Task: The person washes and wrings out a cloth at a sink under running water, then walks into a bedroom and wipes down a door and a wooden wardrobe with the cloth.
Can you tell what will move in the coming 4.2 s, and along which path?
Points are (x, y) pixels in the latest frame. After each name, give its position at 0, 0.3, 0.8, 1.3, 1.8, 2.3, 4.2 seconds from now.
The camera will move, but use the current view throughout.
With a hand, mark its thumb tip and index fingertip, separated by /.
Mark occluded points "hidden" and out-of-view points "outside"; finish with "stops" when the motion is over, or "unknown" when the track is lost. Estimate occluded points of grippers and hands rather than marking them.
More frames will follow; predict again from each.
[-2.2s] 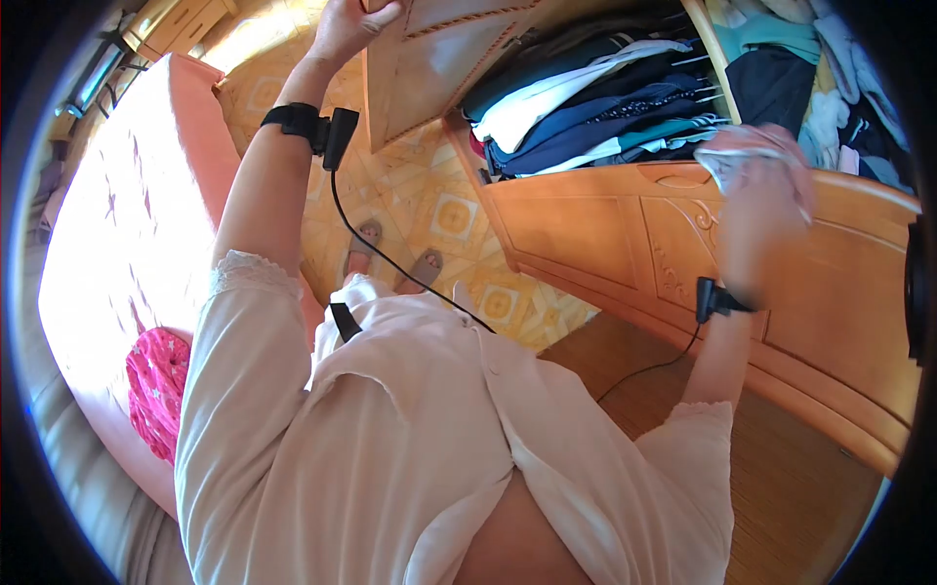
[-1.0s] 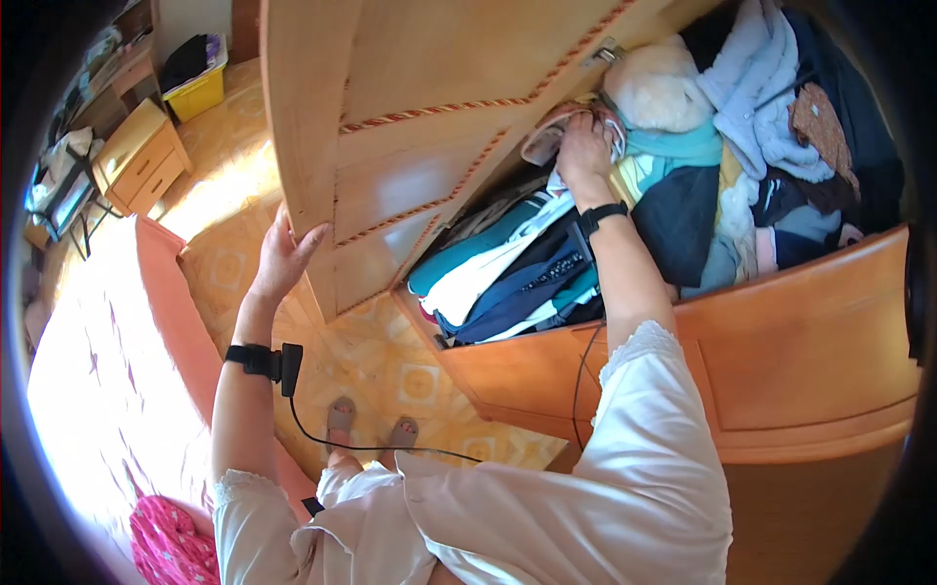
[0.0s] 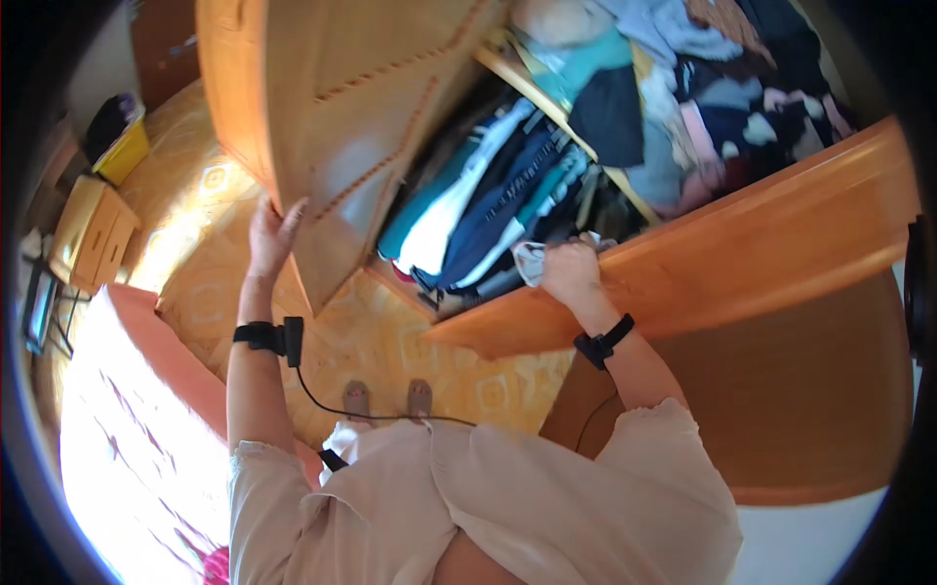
pink and white cloth: (545, 259) (561, 355) (563, 396) (549, 412) (572, 456) (551, 423) (542, 292)
carved wooden wardrobe door: (359, 124) (341, 129) (326, 138) (331, 169) (339, 160) (339, 212) (338, 238)
carved wooden wardrobe door: (622, 295) (644, 349) (636, 371) (636, 373) (636, 373) (622, 372) (604, 272)
right hand: (552, 262)/(556, 260) (560, 367)/(569, 358) (569, 406)/(573, 400) (568, 421)/(567, 413) (592, 452)/(593, 452) (559, 397)/(568, 398) (529, 266)/(536, 274)

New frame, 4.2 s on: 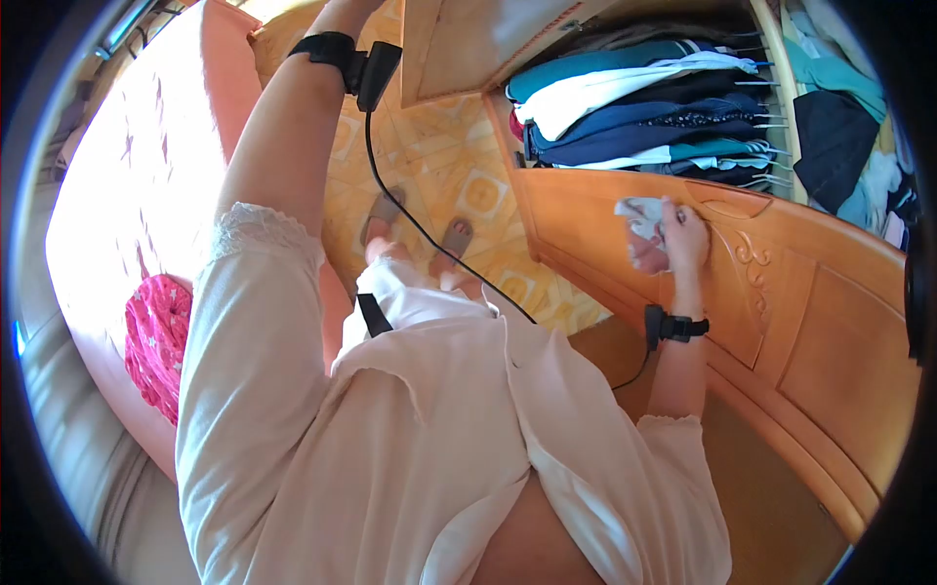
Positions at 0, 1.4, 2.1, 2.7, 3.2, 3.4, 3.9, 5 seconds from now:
pink and white cloth: (646, 234) (654, 94) outside (771, 51) outside hidden hidden (695, 4)
carved wooden wardrobe door: (476, 32) (698, 78) stops
carved wooden wardrobe door: (720, 273) (710, 155) stops
left hand: outside (339, 175)/(344, 168) (261, 102)/(269, 97) (269, 78)/(278, 76) (270, 39)/(280, 39) (258, 51)/(268, 49) (263, 56)/(271, 56) (268, 95)/(278, 95)
right hand: (655, 197)/(653, 213) (658, 118)/(655, 99) outside (768, 60)/(780, 48) outside unknown

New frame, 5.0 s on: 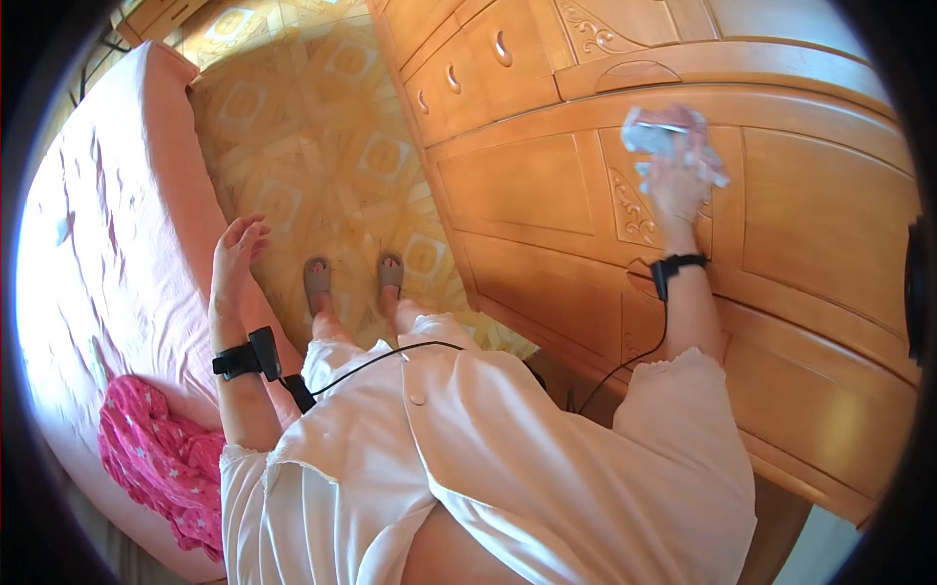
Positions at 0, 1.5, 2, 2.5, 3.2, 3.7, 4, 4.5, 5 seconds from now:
pink and white cloth: (669, 143) (500, 205) (532, 204) (627, 298) (616, 288) (616, 286) (588, 278) (561, 245) (602, 286)
left hand: (255, 226)/(262, 221) (380, 303)/(381, 302) (351, 268)/(352, 263) (330, 278)/(332, 273) (468, 275)/(466, 270) (502, 245)/(496, 238) (499, 235)/(495, 236) (462, 217)/(456, 217) (477, 227)/(474, 229)
right hand: (659, 159)/(673, 141) (503, 217)/(505, 209) (538, 211)/(539, 194) (623, 318)/(623, 304) (611, 293)/(612, 295) (607, 287)/(615, 288) (581, 279)/(589, 277) (552, 248)/(557, 244) (599, 288)/(608, 289)

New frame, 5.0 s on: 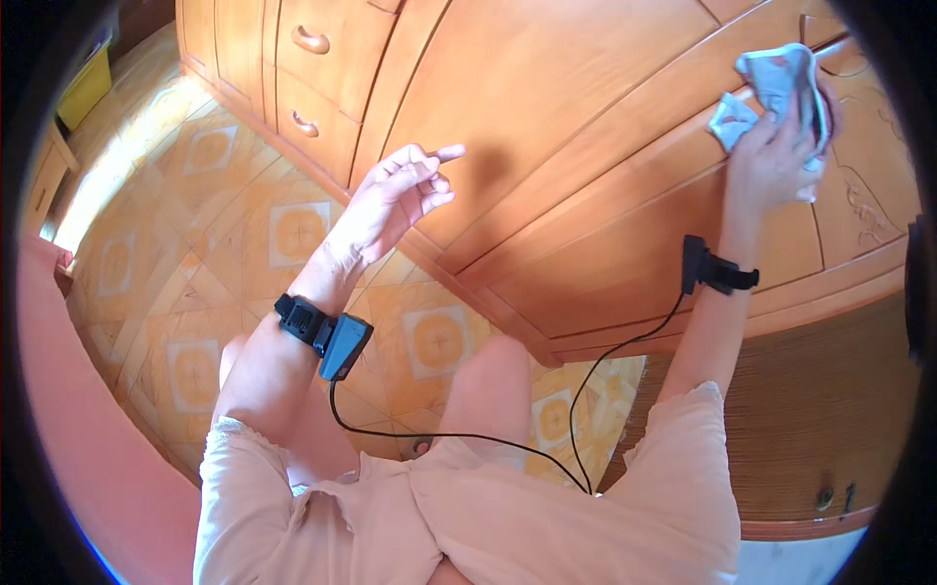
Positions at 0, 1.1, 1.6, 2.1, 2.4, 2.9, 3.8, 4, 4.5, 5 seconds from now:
pink and white cloth: (776, 105) (740, 140) (754, 111) (520, 223) (655, 90) (454, 254) (371, 207) (392, 230) (466, 292) (564, 364)
left hand: (436, 162)/(432, 172) (582, 132)/(578, 146) (549, 156)/(532, 157) (504, 140)/(487, 151) (375, 187)/(366, 195) (342, 224)/(329, 234) (319, 301)/(309, 305) (344, 282)/(332, 285) (424, 274)/(411, 271) (423, 290)/(413, 288)
right hand: (777, 110)/(786, 103) (734, 150)/(742, 138) (752, 116)/(760, 105) (541, 216)/(532, 197) (645, 110)/(662, 88) (463, 264)/(454, 249) (388, 224)/(380, 208) (407, 243)/(405, 233) (479, 311)/(479, 306) (566, 384)/(567, 370)

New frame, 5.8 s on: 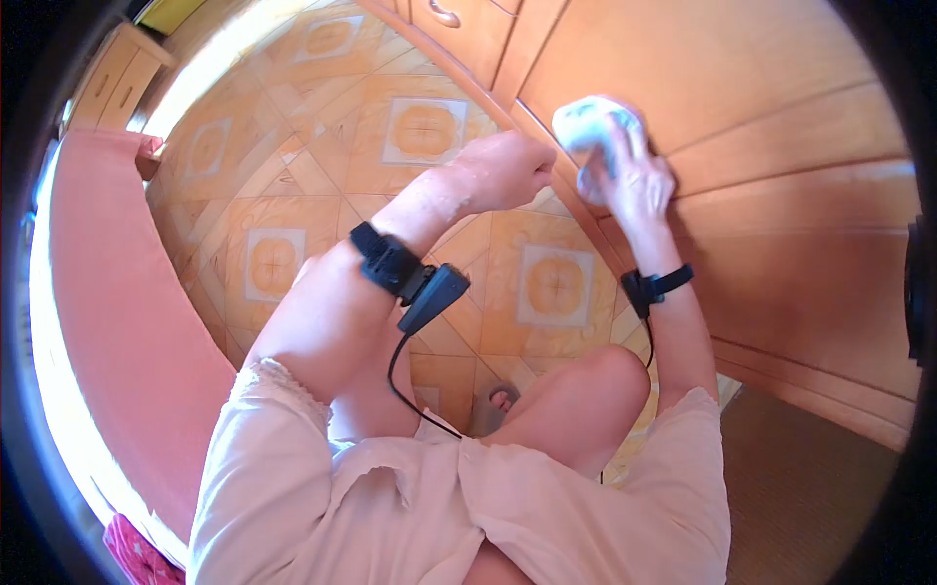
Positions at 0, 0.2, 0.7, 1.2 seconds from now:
pink and white cloth: (600, 132) (614, 79) (567, 77) (514, 33)
left hand: (546, 176)/(530, 177) (533, 144)/(524, 148) (501, 110)/(503, 115) (403, 64)/(414, 75)
right hand: (603, 157)/(610, 122) (618, 125)/(609, 85) (584, 91)/(573, 57) (542, 42)/(510, 13)

